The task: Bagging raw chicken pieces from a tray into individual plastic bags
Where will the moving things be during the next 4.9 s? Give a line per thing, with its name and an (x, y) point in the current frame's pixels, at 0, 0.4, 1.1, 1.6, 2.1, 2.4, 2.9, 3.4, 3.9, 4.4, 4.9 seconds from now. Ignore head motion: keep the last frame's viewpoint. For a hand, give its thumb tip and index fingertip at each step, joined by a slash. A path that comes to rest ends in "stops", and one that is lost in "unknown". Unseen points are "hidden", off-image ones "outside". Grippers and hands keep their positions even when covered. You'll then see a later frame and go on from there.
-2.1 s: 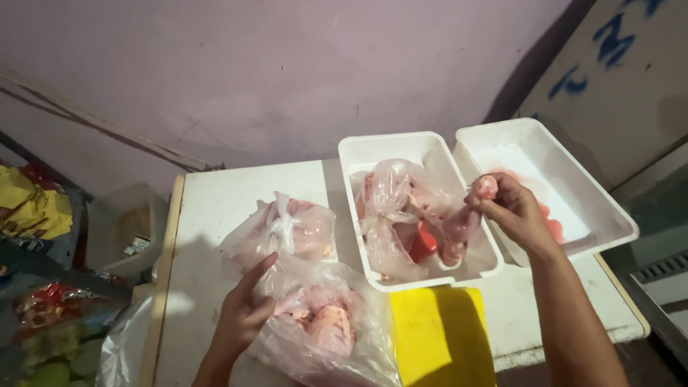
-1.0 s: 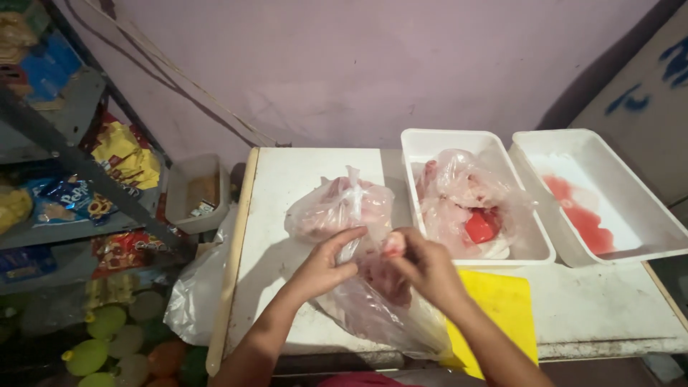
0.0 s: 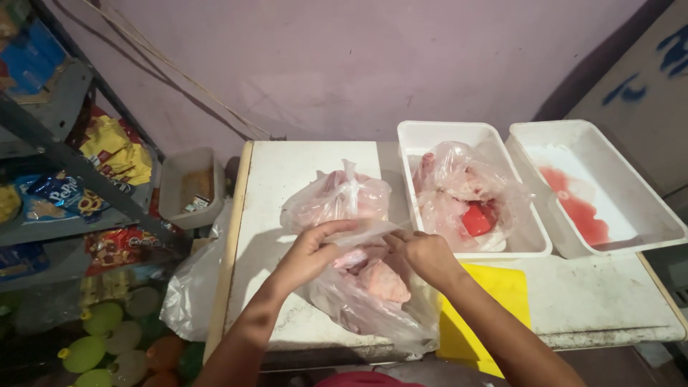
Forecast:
clear plastic bag of chicken pieces: (371, 288) (368, 280) (368, 274) (362, 281) (362, 282) (361, 280) (361, 284) (355, 281) (366, 268) (358, 265) (363, 255)
left hand: (334, 254)/(361, 222) (320, 252)/(346, 221) (326, 261)/(347, 234) (331, 263)/(352, 241) (331, 265)/(350, 245) (334, 249)/(339, 235) (344, 245)/(359, 239) (297, 233)/(311, 226) (293, 213)/(295, 211) (271, 197)/(273, 197) (225, 222)/(226, 209)
right hand: (402, 247)/(391, 238) (411, 247)/(408, 244) (429, 236)/(418, 231) (390, 253)/(395, 256) (387, 261)/(394, 257) (394, 271)/(399, 265) (377, 271)/(376, 254) (409, 320)/(414, 279) (471, 258)/(460, 252) (464, 239)/(461, 234) (513, 236)/(528, 192)

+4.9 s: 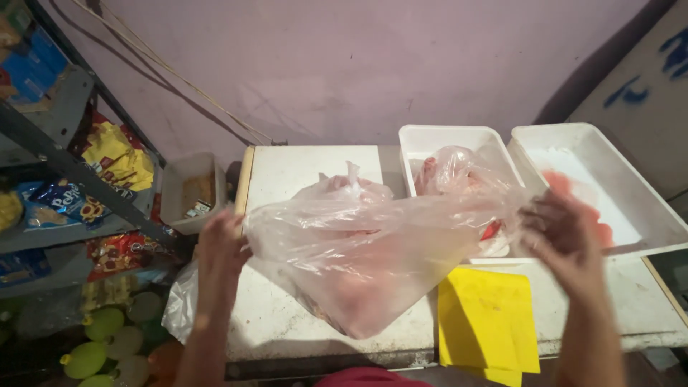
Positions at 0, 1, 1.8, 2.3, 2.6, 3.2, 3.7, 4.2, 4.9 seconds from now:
clear plastic bag of chicken pieces: (368, 263) (366, 276) (365, 281) (366, 273) (386, 277) (361, 283) (362, 288) (359, 288) (356, 287)
left hand: (230, 231)/(230, 216) (331, 261)/(328, 264) (302, 255)/(303, 275) (222, 229)/(236, 250) (315, 322)/(328, 317) (327, 242)/(356, 232) (324, 286)/(337, 259) (378, 267)/(385, 260) (366, 270)/(370, 268)
right hand: (519, 244)/(534, 199) (416, 256)/(409, 240) (439, 243)/(449, 232) (505, 227)/(518, 201) (487, 270)/(498, 261) (424, 246)/(418, 234) (404, 267)/(402, 278) (410, 273)/(403, 278) (380, 289)/(379, 284)

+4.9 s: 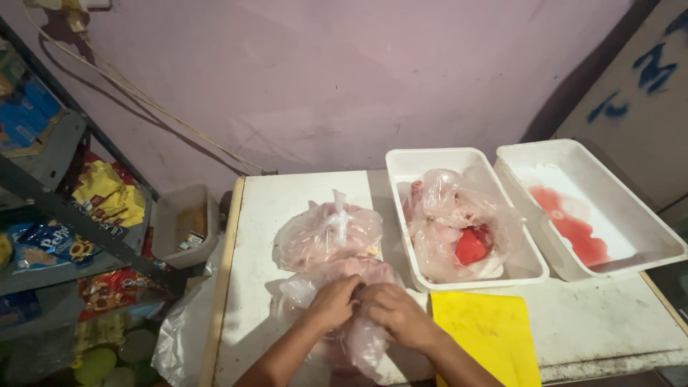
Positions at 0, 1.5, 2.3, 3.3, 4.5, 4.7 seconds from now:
left hand: (356, 299)/(360, 296) (346, 283)/(353, 295) (365, 291)/(367, 289) (343, 300)/(351, 272) (291, 297)/(299, 294) (315, 283)/(331, 282)
right hand: (369, 320)/(368, 314) (393, 298)/(383, 291) (361, 305)/(376, 286) (367, 329)/(362, 331) (394, 314)/(400, 312) (393, 324)/(402, 315)

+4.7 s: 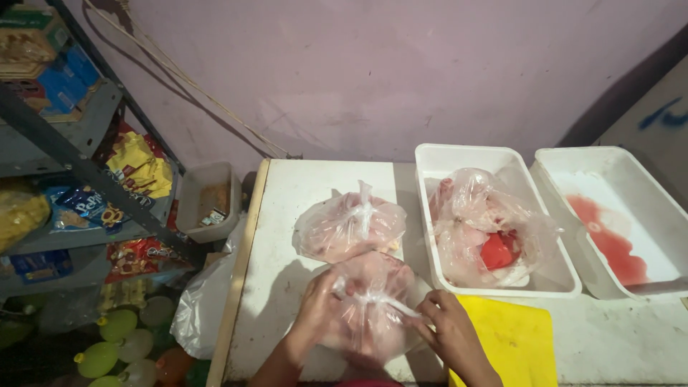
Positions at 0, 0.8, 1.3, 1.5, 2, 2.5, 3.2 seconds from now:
left hand: (333, 272)/(348, 273) (376, 292)/(368, 254) (367, 295)/(381, 281) (382, 306)/(384, 301) (362, 326)/(370, 314) (372, 231)/(377, 201) (351, 226)/(356, 219)
right hand: (408, 322)/(418, 313) (378, 304)/(372, 285) (386, 307)/(383, 309) (389, 288)/(387, 296) (390, 276)/(391, 271) (366, 314)/(365, 288) (368, 301)/(369, 288)

